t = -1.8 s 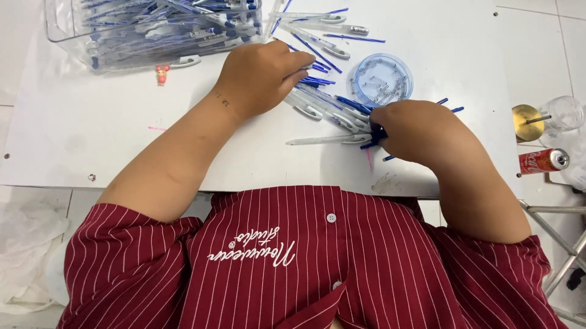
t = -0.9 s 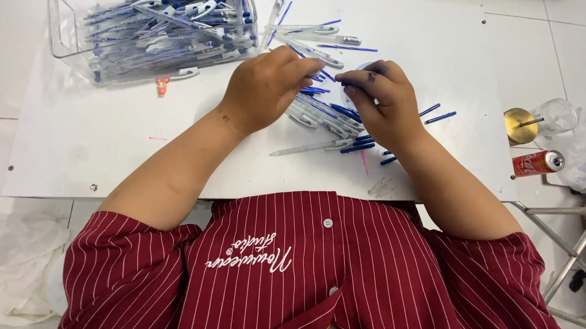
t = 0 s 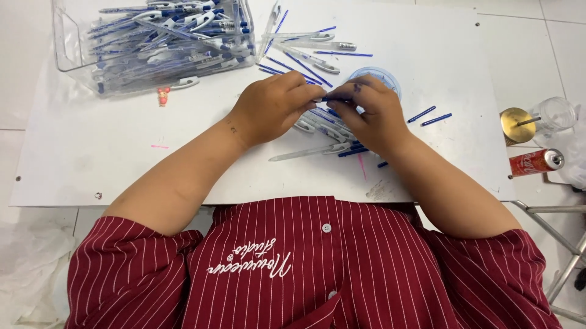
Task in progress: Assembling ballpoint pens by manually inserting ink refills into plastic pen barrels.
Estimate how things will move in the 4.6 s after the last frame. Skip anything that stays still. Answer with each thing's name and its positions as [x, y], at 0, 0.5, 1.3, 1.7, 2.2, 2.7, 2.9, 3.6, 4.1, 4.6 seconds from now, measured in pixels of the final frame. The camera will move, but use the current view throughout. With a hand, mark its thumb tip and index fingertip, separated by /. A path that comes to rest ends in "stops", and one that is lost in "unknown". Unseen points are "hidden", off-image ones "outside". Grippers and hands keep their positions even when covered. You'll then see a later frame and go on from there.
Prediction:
clear pen barrel with white clip: [313, 100] [316, 103] [324, 110] hidden hidden hidden hidden hidden hidden hidden
clear pen barrel with white clip: [302, 126] [302, 126] [302, 126] [302, 126] [302, 126] [302, 126] [302, 122] [306, 124] [312, 94] [316, 102]
left hand: [311, 101]/[319, 93] [320, 106]/[321, 93] [323, 104]/[316, 103] [268, 49]/[277, 42] [283, 87]/[288, 89] [287, 89]/[293, 84] [300, 111]/[300, 97] [307, 121]/[307, 117] [309, 90]/[306, 86] [317, 100]/[313, 96]
right hand: [334, 98]/[330, 92] [329, 104]/[332, 97] [342, 98]/[339, 112] [410, 41]/[411, 38] [394, 67]/[392, 60] [370, 92]/[368, 83] [372, 90]/[369, 84] [378, 65]/[376, 61] [353, 94]/[351, 85] [341, 101]/[337, 93]

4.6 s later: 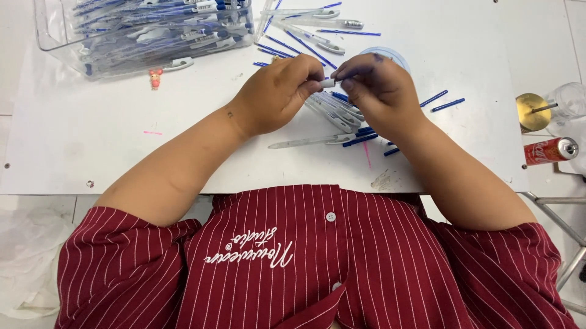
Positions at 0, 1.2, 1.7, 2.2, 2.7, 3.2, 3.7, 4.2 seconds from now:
clear pen barrel with white clip: [319, 84] [301, 51] [302, 55] [296, 54] [299, 52] [303, 56] [309, 77] [316, 66]
dark blue pen plunger: hidden hidden hidden [338, 98] [338, 98] [338, 94] [326, 79] [342, 68]
left hand: [320, 85]/[316, 79] [298, 54]/[309, 40] [300, 59]/[310, 43] [289, 61]/[301, 44] [291, 57]/[301, 44] [292, 61]/[303, 48] [309, 81]/[326, 63] [304, 74]/[324, 57]
right hand: [346, 86]/[342, 77] [407, 30]/[399, 23] [358, 72]/[343, 34] [355, 90]/[349, 79] [349, 85]/[348, 75] [344, 98]/[342, 89] [341, 79]/[334, 71] [352, 66]/[348, 62]

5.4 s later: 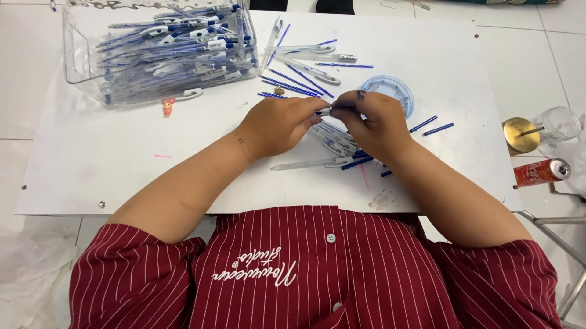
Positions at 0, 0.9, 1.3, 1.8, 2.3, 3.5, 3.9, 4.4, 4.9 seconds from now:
clear pen barrel with white clip: [320, 112] [315, 100] [319, 108] [323, 116] hidden hidden hidden hidden hidden
clear pen barrel with white clip: [311, 164] [311, 164] [311, 164] [311, 164] [311, 164] hidden [318, 138] [317, 137] [304, 139]
left hand: [314, 115]/[325, 102] [313, 104]/[317, 94] [317, 112]/[322, 103] [320, 119]/[326, 107] [205, 42]/[217, 34] [313, 129]/[322, 127] [313, 136]/[317, 128] [312, 136]/[314, 122] [315, 131]/[323, 114]
right hand: [338, 105]/[334, 102] [342, 100]/[338, 101] [340, 107]/[340, 104] [338, 106]/[335, 121] [387, 81]/[373, 79] [377, 102]/[378, 91] [382, 105]/[380, 95] [378, 101]/[378, 90] [366, 90]/[365, 88]

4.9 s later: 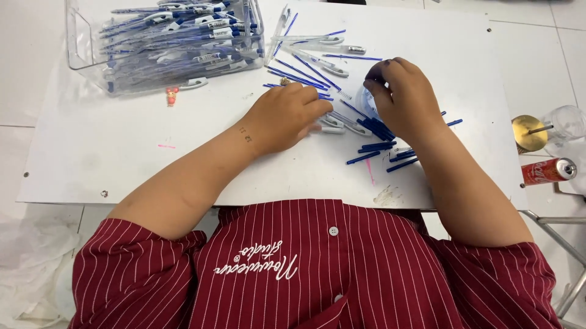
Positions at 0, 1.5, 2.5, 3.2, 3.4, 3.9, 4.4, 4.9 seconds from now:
clear pen barrel with white clip: [326, 119] [332, 104] [300, 87] [304, 98] [304, 98] [309, 88] [319, 97] [321, 95]
thin blue ink refill: [353, 109] hidden [346, 104] [347, 103] [349, 100] [355, 95] [340, 96] [344, 101]
left hand: [317, 125]/[326, 107] [328, 113]/[330, 103] [297, 87]/[303, 77] [303, 102]/[303, 92] [303, 102]/[302, 91] [309, 90]/[313, 81] [319, 95]/[322, 88] [320, 97]/[323, 86]
right hand: [371, 83]/[370, 81] [335, 110]/[335, 90] [351, 102]/[353, 98] [348, 106]/[349, 98] [352, 106]/[351, 99] [357, 80]/[355, 78] [345, 96]/[338, 88] [346, 98]/[342, 89]

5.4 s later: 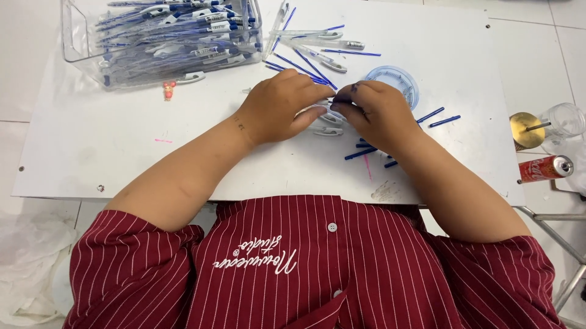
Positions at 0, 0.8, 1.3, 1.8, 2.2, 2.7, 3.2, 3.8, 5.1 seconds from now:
clear pen barrel with white clip: [320, 101] [320, 103] [328, 108] [332, 101] [329, 97] [298, 48] [291, 57] [310, 77] [330, 104]
thin blue ink refill: [342, 101] [350, 114] [341, 116] [347, 101] [342, 99] hidden hidden hidden hidden
dark blue pen plunger: hidden hidden hidden hidden hidden hidden hidden [366, 120] [350, 97]
left hand: [323, 106]/[329, 91] [320, 106]/[319, 96] [324, 105]/[326, 100] [328, 102]/[328, 95] [330, 99]/[333, 90] [289, 58]/[304, 36] [288, 53]/[294, 31] [313, 80]/[322, 66] [318, 103]/[333, 96]
right hand: [342, 102]/[338, 94] [342, 116]/[333, 103] [335, 116]/[335, 110] [353, 97]/[338, 91] [364, 98]/[359, 66] [384, 100]/[381, 84] [393, 93]/[391, 72] [370, 128]/[367, 118] [352, 96]/[347, 90]

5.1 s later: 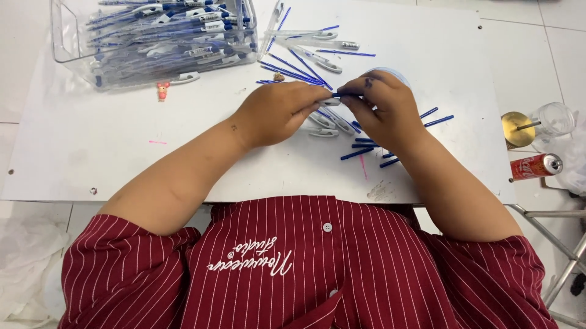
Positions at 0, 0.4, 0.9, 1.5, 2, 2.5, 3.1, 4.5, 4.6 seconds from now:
clear pen barrel with white clip: [320, 119] [320, 119] [320, 119] [320, 119] [320, 119] [320, 119] [323, 118] [314, 102] [317, 98]
right hand: [346, 93]/[341, 87] [348, 90]/[344, 86] [347, 92]/[341, 87] [354, 89]/[353, 76] [347, 88]/[350, 111] [368, 65]/[365, 63] [350, 88]/[349, 83] [376, 96]/[374, 80] [378, 96]/[378, 80]

